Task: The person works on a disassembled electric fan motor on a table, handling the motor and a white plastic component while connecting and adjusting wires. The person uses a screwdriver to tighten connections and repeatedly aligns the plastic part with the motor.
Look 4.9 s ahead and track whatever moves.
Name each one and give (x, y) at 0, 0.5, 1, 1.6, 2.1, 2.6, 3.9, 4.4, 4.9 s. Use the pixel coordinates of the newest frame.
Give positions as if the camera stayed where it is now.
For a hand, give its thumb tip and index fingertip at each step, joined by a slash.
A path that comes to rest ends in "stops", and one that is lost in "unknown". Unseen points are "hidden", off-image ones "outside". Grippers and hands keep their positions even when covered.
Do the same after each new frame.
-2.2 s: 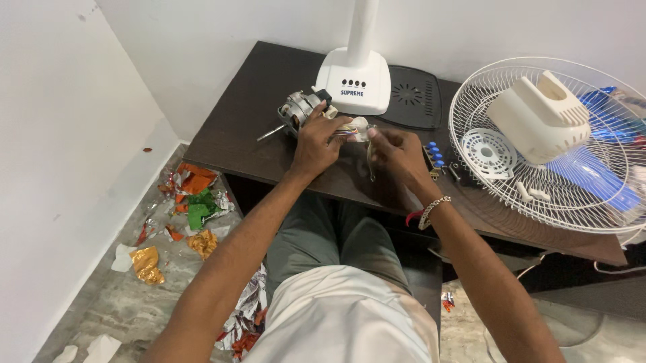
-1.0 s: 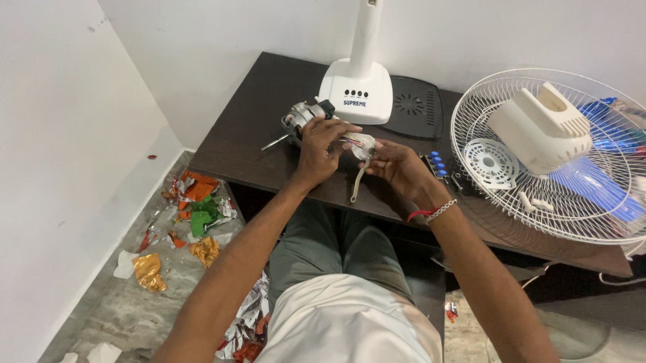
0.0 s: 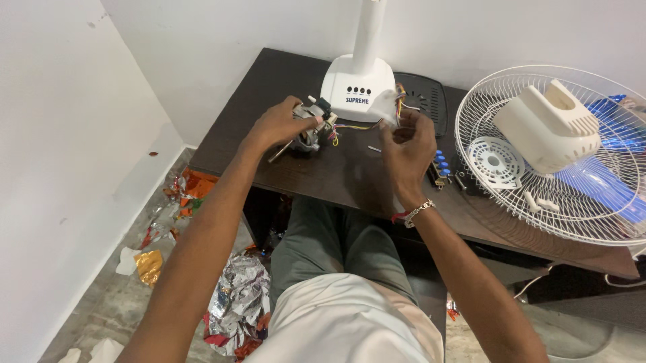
metal fan motor with shaft and wires: (308, 128) (302, 149) (302, 148) (304, 154) (301, 152) (297, 152) stops
white plastic neck bracket: (385, 108) (371, 105) (372, 130) (360, 152) (341, 164) (339, 165) (344, 168) (351, 162) (346, 170)
left hand: (318, 123)/(299, 109) (304, 135)/(295, 153) (306, 136)/(297, 150) (303, 143)/(300, 143) (298, 148)/(299, 138) (291, 152)/(294, 132) stops
right hand: (382, 124)/(401, 116) (369, 125)/(385, 123) (363, 146)/(372, 127) (348, 161)/(362, 143) (345, 172)/(353, 153) (344, 166)/(352, 153) (325, 188)/(345, 163) stops

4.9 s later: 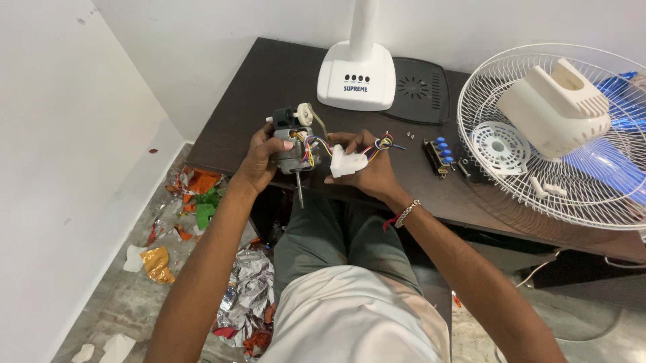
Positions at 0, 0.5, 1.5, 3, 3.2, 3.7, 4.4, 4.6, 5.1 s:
white plastic neck bracket: (346, 162) (343, 160) (363, 125) (366, 120) (354, 131) (333, 129) (358, 113) (355, 102) (361, 116)
left hand: (287, 145)/(291, 123) (285, 148)/(278, 106) (302, 131)/(289, 109) (300, 132)/(294, 108) stops
right hand: (327, 181)/(348, 151) (325, 177)/(341, 151) (365, 125)/(353, 134) (360, 129)/(360, 123) (354, 142)/(357, 130) (342, 141)/(352, 124) (362, 122)/(360, 127) (360, 112)/(363, 106) (356, 128)/(367, 113)

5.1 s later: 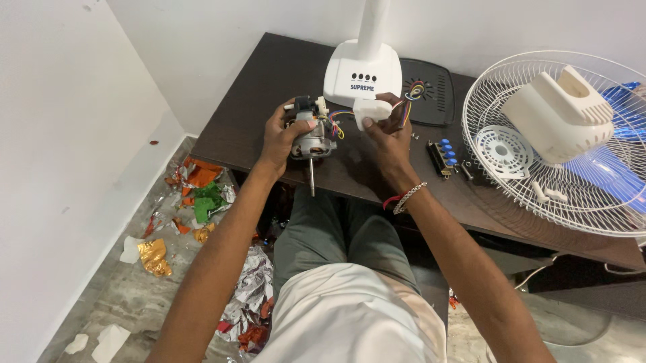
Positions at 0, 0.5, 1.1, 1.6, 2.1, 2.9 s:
white plastic neck bracket: (370, 112) (365, 128) (363, 132) (366, 129) (363, 126) (362, 127)
right hand: (366, 124)/(377, 109) (361, 138)/(364, 122) (361, 138)/(361, 146) (370, 136)/(361, 140) (363, 133)/(362, 137) (361, 131)/(362, 132)

